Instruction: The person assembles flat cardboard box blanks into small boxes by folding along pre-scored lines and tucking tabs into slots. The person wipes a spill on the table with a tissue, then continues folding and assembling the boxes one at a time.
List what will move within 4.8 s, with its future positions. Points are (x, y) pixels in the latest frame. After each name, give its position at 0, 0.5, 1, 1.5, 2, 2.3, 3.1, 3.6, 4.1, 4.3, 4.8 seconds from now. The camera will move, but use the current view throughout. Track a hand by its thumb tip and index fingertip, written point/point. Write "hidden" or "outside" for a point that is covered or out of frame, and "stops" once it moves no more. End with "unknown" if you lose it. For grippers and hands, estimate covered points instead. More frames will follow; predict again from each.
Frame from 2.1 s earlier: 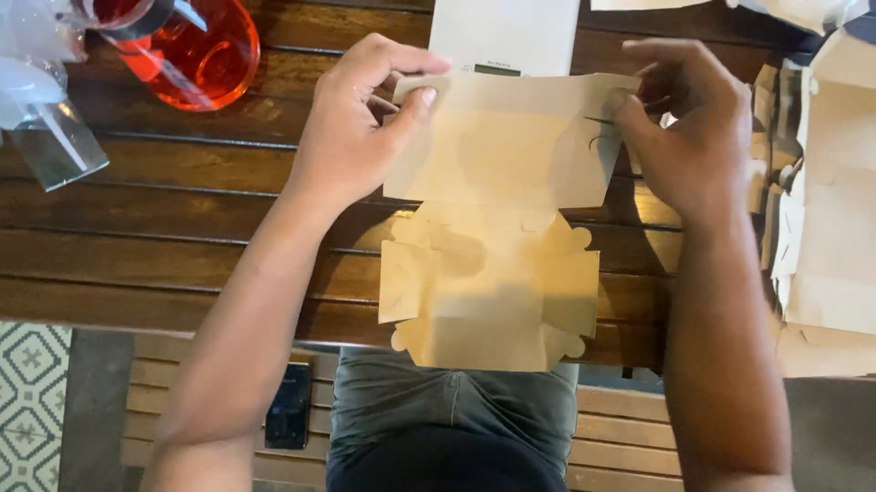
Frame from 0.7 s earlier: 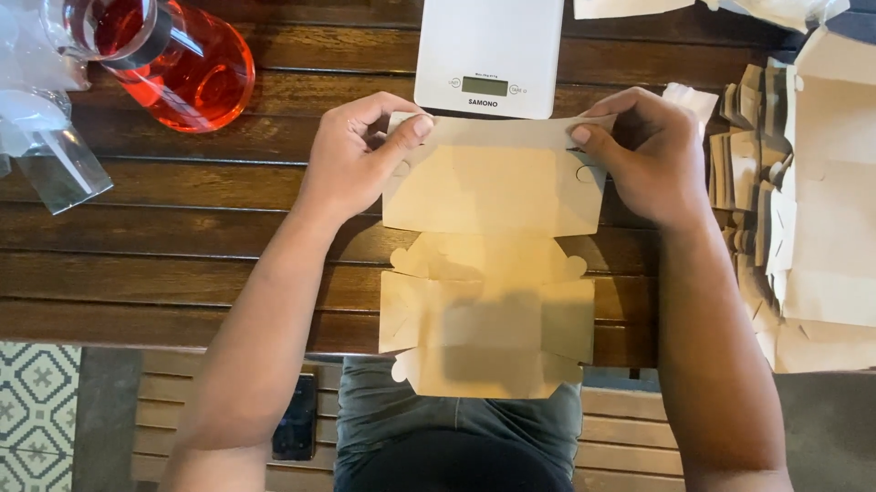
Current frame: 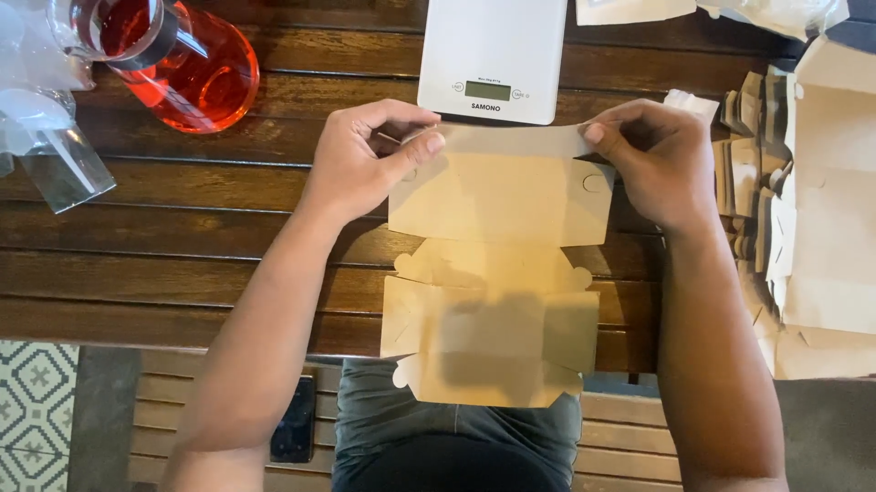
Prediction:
left hand: (440, 139)/(432, 120) (438, 129)/(433, 121) (445, 134)/(444, 112) (444, 135)/(415, 58) (440, 135)/(430, 79) (437, 133)/(428, 83) (435, 129)/(405, 60) (432, 123)/(389, 43) (433, 130)/(397, 44) (430, 132)/(395, 43) (449, 173)/(455, 164)
right hand: (586, 126)/(591, 124) (583, 127)/(588, 124) (579, 139)/(592, 106) (568, 145)/(599, 85) (572, 135)/(610, 80) (569, 138)/(611, 80) (576, 129)/(635, 78) (574, 140)/(628, 75) (580, 144)/(621, 108) (583, 145)/(626, 109) (544, 165)/(552, 152)

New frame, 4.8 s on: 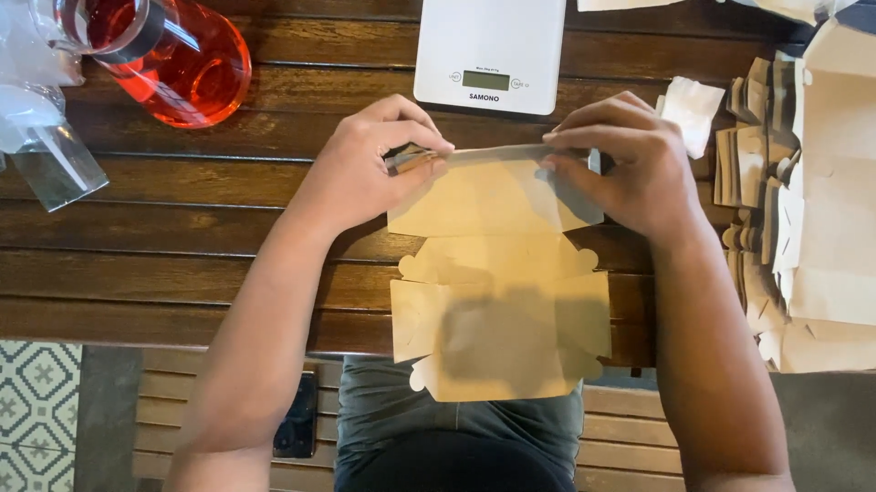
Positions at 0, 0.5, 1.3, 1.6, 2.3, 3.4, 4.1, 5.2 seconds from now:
left hand: (445, 167)/(451, 157) (466, 207)/(451, 181) (465, 179)/(466, 177) (471, 185)/(480, 185) (432, 174)/(424, 163) (436, 177)/(433, 167) (437, 183)/(436, 172) (431, 189)/(427, 141)
right hand: (542, 157)/(550, 144) (540, 181)/(522, 173) (512, 181)/(501, 171) (510, 177)/(500, 167) (454, 177)/(441, 166) (533, 173)/(523, 158) (534, 175)/(527, 161) (461, 176)/(452, 165)

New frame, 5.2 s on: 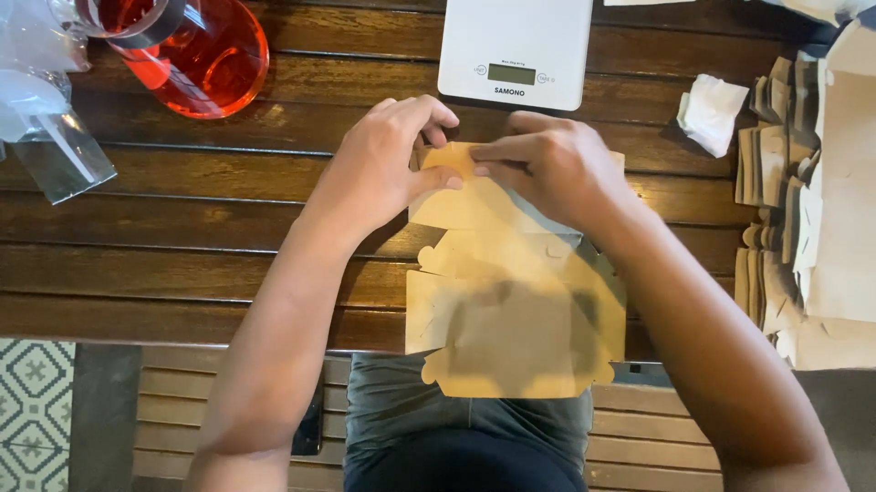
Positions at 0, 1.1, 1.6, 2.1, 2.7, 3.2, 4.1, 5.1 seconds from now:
brown cardboard box blank: (516, 268) (518, 268) (518, 269) (517, 269) (517, 270) (517, 270) (518, 271) (514, 294)
left hand: (454, 184)/(452, 134) (495, 174)/(490, 170) (464, 175)/(458, 158) (459, 177)/(455, 154) (454, 175)/(455, 152) (461, 177)/(462, 148) (506, 192)/(514, 154) (543, 330)/(549, 316)
right hand: (483, 171)/(475, 160) (561, 168)/(556, 155) (505, 171)/(497, 164) (553, 175)/(543, 164) (479, 169)/(476, 161) (584, 173)/(585, 150) (533, 154)/(531, 143) (547, 306)/(534, 285)

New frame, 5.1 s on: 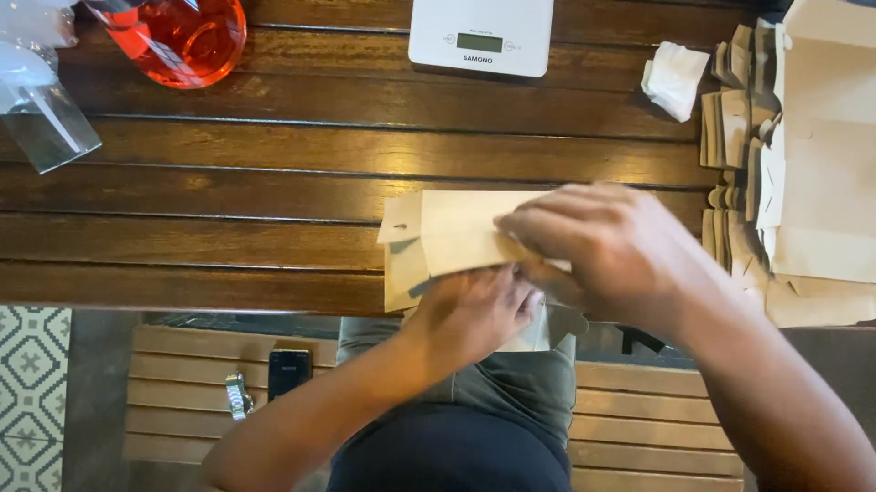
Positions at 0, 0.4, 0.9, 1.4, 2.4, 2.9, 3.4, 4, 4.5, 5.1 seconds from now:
left hand: (518, 292)/(523, 280) (526, 418)/(527, 386) (454, 283)/(455, 231) (454, 279)/(439, 233) (434, 260)/(433, 205) (439, 264)/(412, 187) (435, 264)/(437, 211) (512, 275)/(501, 205) (453, 260)/(447, 199) (439, 264)/(401, 188)
right hand: (512, 255)/(499, 235) (504, 310)/(488, 268) (495, 286)/(490, 241) (476, 264)/(461, 223) (531, 260)/(529, 224) (441, 253)/(425, 218) (553, 263)/(548, 215) (550, 258)/(548, 214) (551, 257)/(547, 219) (443, 242)/(426, 217)

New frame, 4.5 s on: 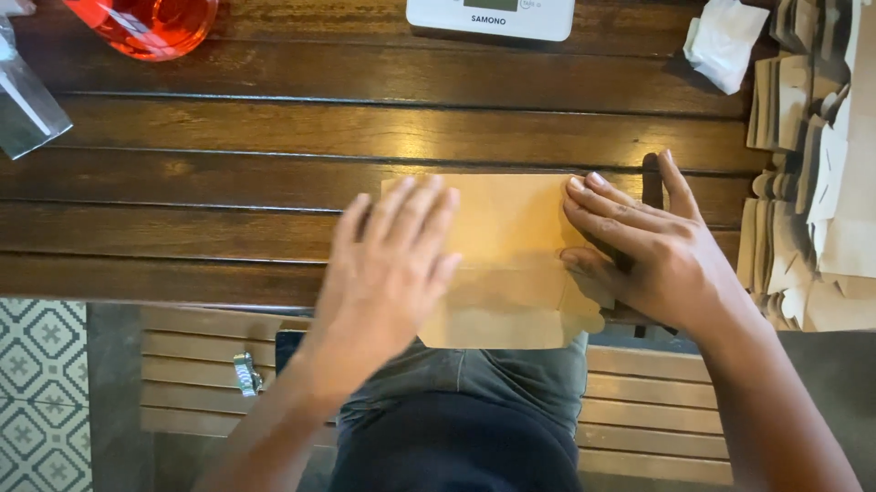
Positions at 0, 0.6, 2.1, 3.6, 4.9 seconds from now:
brown cardboard box blank: (500, 258) (492, 260) (500, 260) (497, 259) (501, 198)
left hand: (458, 257)/(453, 188) (442, 264)/(400, 177) (469, 268)/(459, 197) (376, 257)/(414, 199) (394, 341)/(416, 263)
right hand: (568, 252)/(566, 210) (448, 238)/(429, 208) (562, 253)/(564, 208) (538, 331)/(538, 216) (593, 341)/(576, 282)

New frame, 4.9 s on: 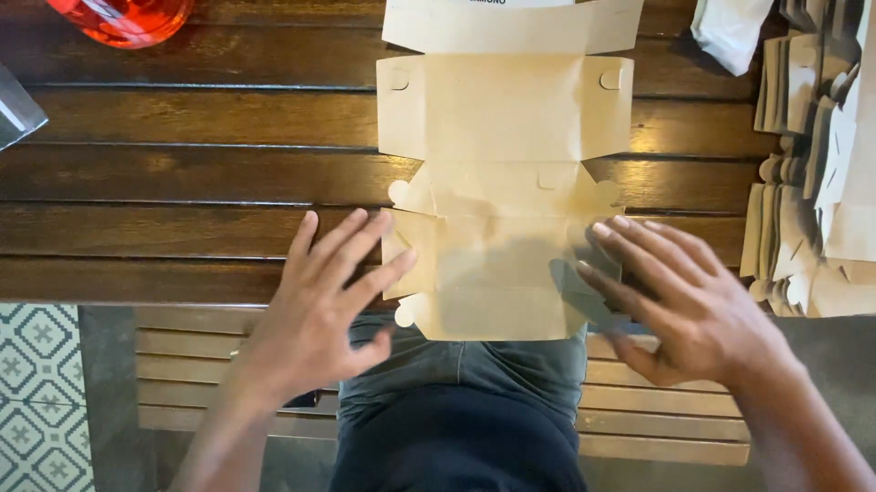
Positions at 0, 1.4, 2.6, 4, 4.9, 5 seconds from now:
brown cardboard box blank: (504, 184) (499, 149) stops
left hand: (396, 333)/(417, 253) (413, 213)/(436, 175) (438, 217)/(443, 175) (510, 314)/(497, 216) (513, 326)/(509, 224) (524, 335)/(507, 221)
right hand: (599, 329)/(582, 271) (563, 208)/(548, 198) (544, 233)/(543, 198) (507, 229)/(500, 212) (534, 241)/(510, 215) (545, 244)/(512, 217)

